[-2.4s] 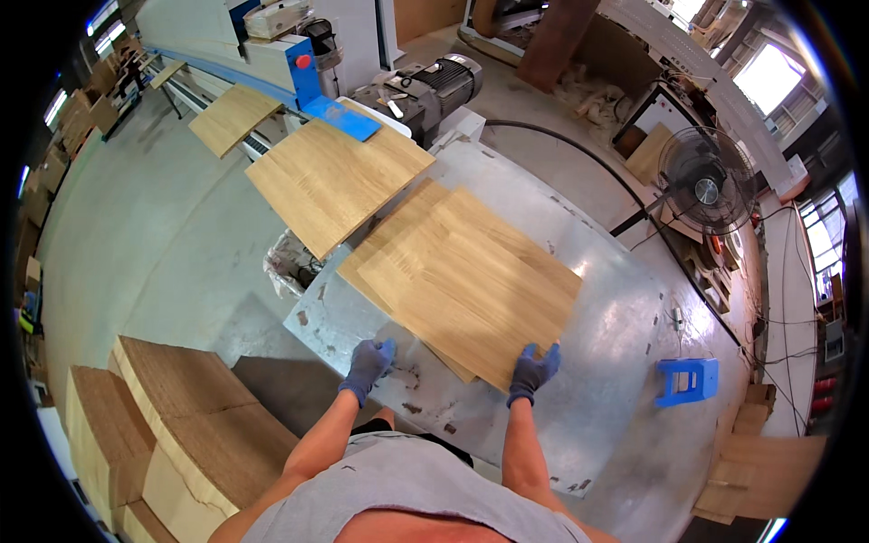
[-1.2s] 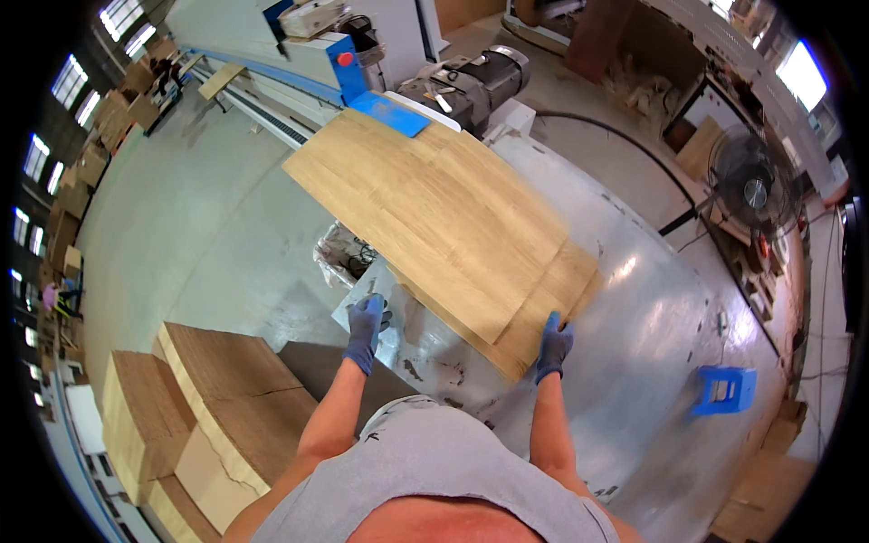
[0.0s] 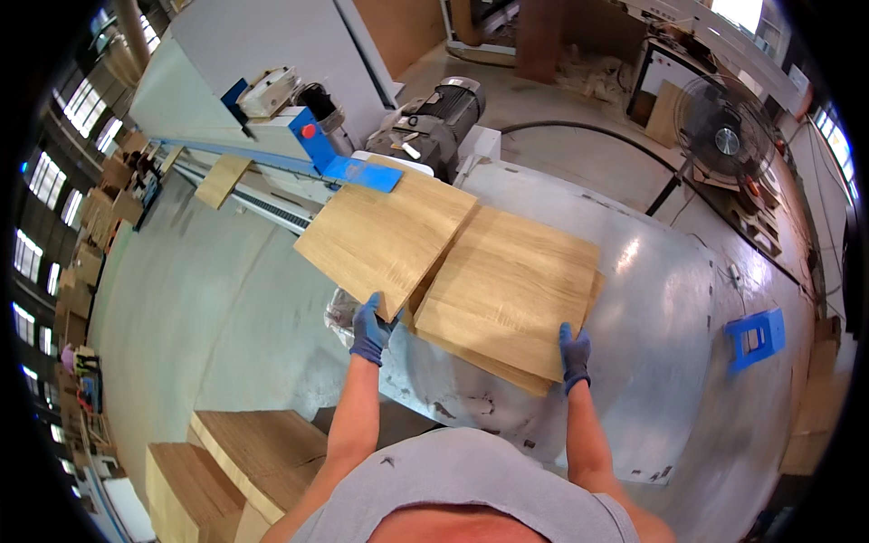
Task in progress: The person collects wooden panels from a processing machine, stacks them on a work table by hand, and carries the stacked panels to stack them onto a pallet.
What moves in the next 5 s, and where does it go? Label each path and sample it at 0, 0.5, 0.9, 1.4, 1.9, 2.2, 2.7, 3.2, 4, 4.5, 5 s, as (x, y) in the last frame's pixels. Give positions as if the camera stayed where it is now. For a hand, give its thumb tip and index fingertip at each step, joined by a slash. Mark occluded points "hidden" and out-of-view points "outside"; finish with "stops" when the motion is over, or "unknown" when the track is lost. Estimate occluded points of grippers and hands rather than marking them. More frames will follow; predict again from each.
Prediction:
stack of light wooden panels: (508, 296) (529, 309) (502, 297) (505, 296) (500, 295) (506, 297) (522, 307) (505, 300) stops
light wooden panel: (384, 238) (471, 281) (513, 297) (508, 298) (503, 295) (512, 296) (533, 306) hidden hidden hidden hidden
light wooden panel: (221, 179) (221, 179) (221, 179) (221, 179) (221, 179) (374, 221) (483, 255) (551, 303) (497, 302) (490, 293) (482, 286)
left hand: (374, 295)/(379, 290) (482, 378)/(487, 387) (428, 362)/(437, 365) (373, 334)/(383, 335) (329, 292)/(342, 289) (343, 273)/(355, 267) (416, 322)/(419, 315) (438, 358)/(444, 363) (371, 342)/(380, 343) (340, 305)/(352, 306) (303, 268)/(314, 270)

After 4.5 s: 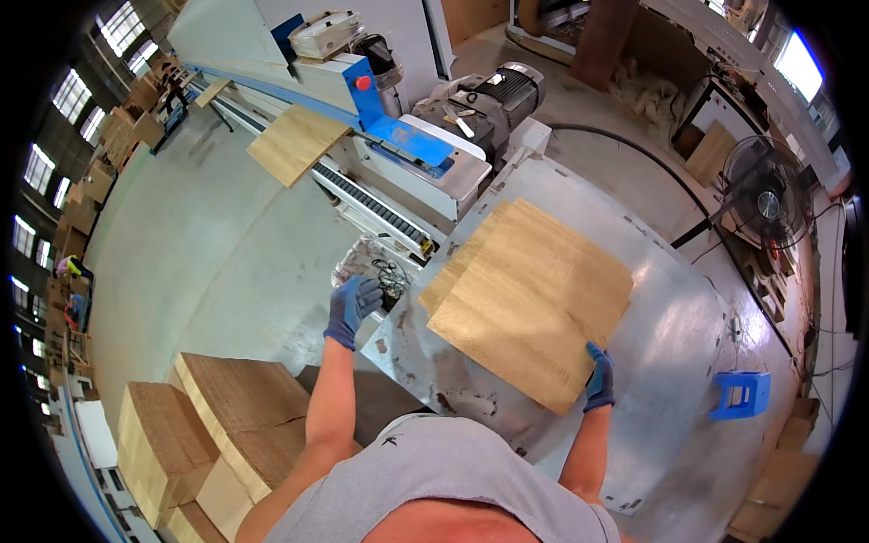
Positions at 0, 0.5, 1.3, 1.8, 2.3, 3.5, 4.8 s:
stack of light wooden panels: (531, 303) (530, 302) (530, 306) (534, 309) (536, 308) (490, 437) (537, 384)
light wooden panel: (532, 305) (526, 299) (568, 315) hidden hidden hidden hidden
light wooden panel: (297, 143) (297, 143) (487, 237) (683, 360) hidden hidden hidden
left hand: (357, 277)/(369, 279) (323, 229)/(333, 232) (407, 286)/(412, 278) (453, 316)/(440, 303) (486, 266)/(465, 253) (435, 466)/(429, 456) (468, 469)/(459, 452)
right hand: (592, 346)/(590, 335) (593, 349)/(592, 338) (582, 344)/(582, 336) (595, 337)/(588, 334) (600, 350)/(593, 343) (567, 407)/(560, 396) (645, 355)/(650, 333)

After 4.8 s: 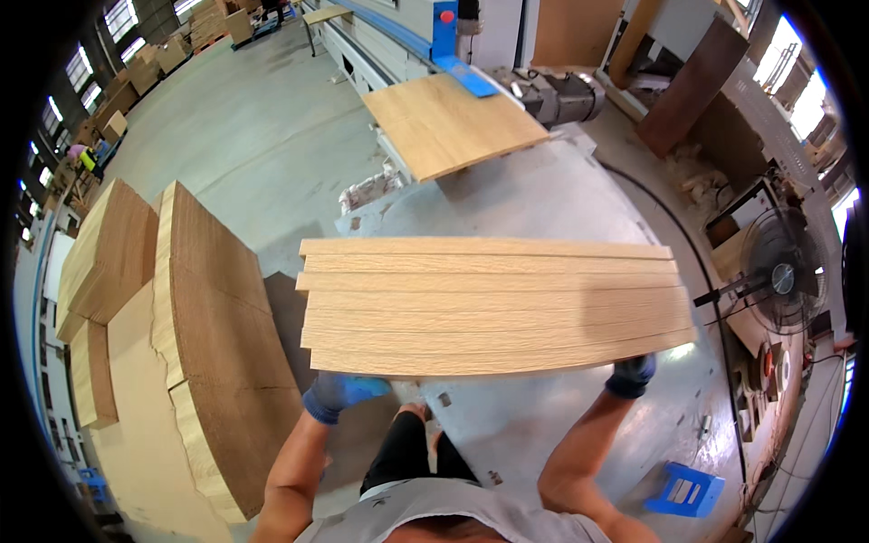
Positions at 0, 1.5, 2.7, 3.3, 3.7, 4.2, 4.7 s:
stack of light wooden panels: (496, 307) (427, 399) (139, 523) (86, 447) (73, 393) (74, 392) (88, 387)
left hand: (376, 372)/(375, 345) (343, 459)/(299, 391) unknown
right hand: (624, 342)/(635, 322) (580, 368)/(568, 355) (121, 477)/(126, 471) (76, 411)/(82, 407) (65, 358)/(73, 357) (89, 414)/(94, 421) (91, 441)/(95, 443)

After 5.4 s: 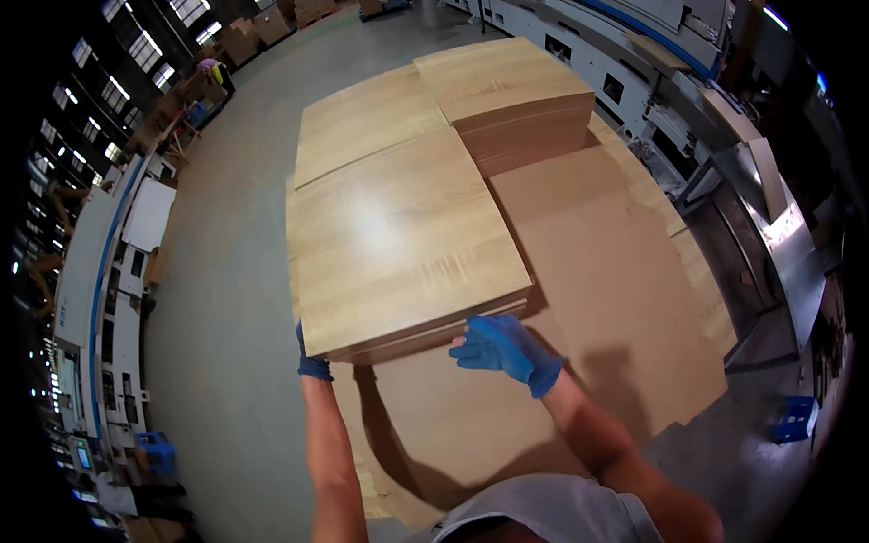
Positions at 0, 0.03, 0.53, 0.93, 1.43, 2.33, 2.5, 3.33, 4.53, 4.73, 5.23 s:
stack of light wooden panels: (405, 242) (405, 244) (400, 245) (400, 244) (393, 245) (398, 237) (397, 237) (382, 230) stops
left hand: (303, 316)/(313, 303) (303, 315)/(313, 302) (320, 332)/(308, 314) (318, 325)/(309, 308) (294, 345)/(295, 327) (294, 317)/(305, 304) (296, 315)/(310, 302) (387, 417)/(389, 404) (765, 242)/(759, 237) (763, 220)/(753, 221) (750, 187)/(746, 193)
right hand: (478, 320)/(469, 330) (478, 325)/(471, 334) (498, 219)/(483, 213) (496, 219)/(483, 213) (541, 266)/(532, 255) (483, 246)/(489, 236) (482, 248)/(489, 238) (710, 385)/(704, 384) (803, 326)/(806, 328) (802, 306)/(806, 311) (799, 307)/(803, 314)

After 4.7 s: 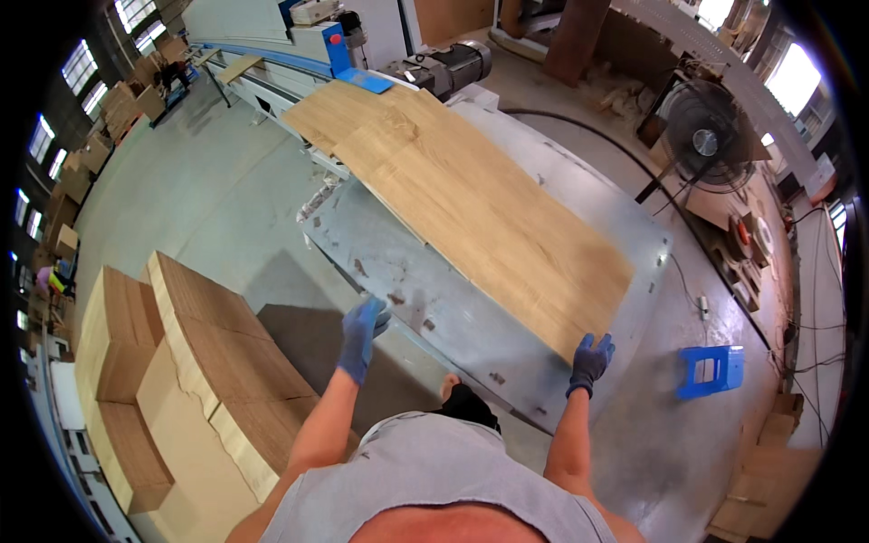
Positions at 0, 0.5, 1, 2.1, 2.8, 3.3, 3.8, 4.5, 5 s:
stack of light wooden panels: (566, 282) (563, 282) (564, 290) (593, 349) (481, 221) (455, 206) stops
light wooden panel: (455, 183) (449, 181) (453, 185) (444, 200) hidden hidden hidden hidden hidden
light wooden panel: (333, 113) (333, 113) (333, 113) (333, 113) (333, 113) (441, 194) (446, 201) hidden hidden
light wooden panel: (238, 68) (238, 68) (238, 68) (238, 68) (238, 68) (238, 68) (360, 133) (444, 202) (453, 208)
left hand: (372, 301)/(373, 297) (398, 213)/(402, 221) (431, 234)/(431, 253) (561, 319)/(559, 311) (360, 200)/(350, 197) (373, 204)/(375, 216) (329, 175)/(333, 174) (354, 219)/(358, 223) (322, 192)/(327, 194)
right hand: (590, 338)/(608, 336) (588, 333)/(606, 337) (595, 334)/(611, 342) (634, 414)/(624, 427) (533, 264)/(525, 273) (491, 269)/(494, 282) (495, 234)/(499, 242) (504, 231)/(500, 242) (506, 234)/(510, 242)

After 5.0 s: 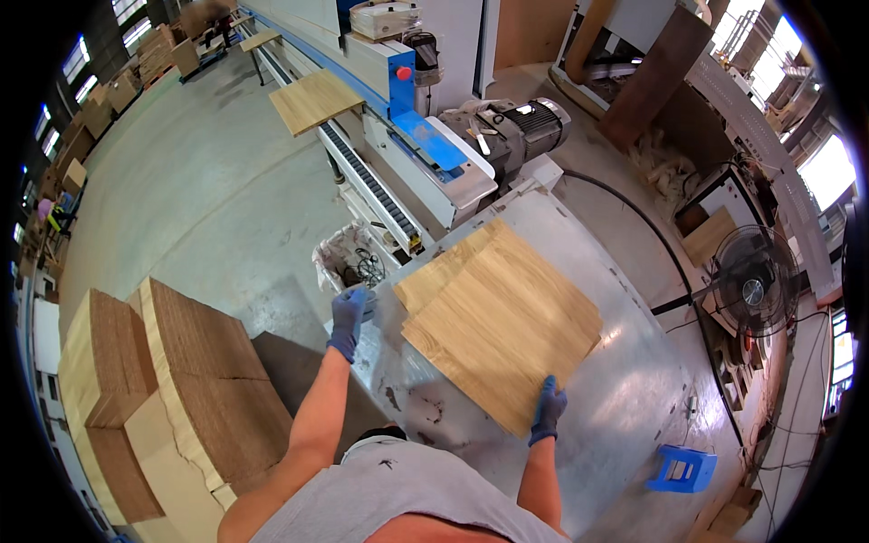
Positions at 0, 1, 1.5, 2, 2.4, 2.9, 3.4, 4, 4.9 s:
stack of light wooden panels: (500, 323) (503, 327) (503, 328) (502, 328) (501, 330) (487, 356) (435, 456) (436, 453) (508, 407)
light wooden panel: (315, 100) (370, 159) (426, 211) (506, 320) hidden hidden hidden hidden hidden
left hand: (362, 287)/(367, 286) (338, 201)/(347, 202) (385, 259)/(392, 257) (431, 317)/(430, 316) (458, 284)/(440, 260) (426, 349)/(406, 323) (357, 455)/(357, 446) (373, 455)/(374, 434) (444, 491)/(433, 468)
right hand: (552, 377)/(551, 379) (552, 381)/(550, 385) (548, 379)/(547, 385) (560, 382)/(547, 385) (554, 379)/(552, 377) (547, 379)/(542, 375) (508, 450)/(504, 439) (526, 410)/(515, 399) (613, 419)/(616, 389)

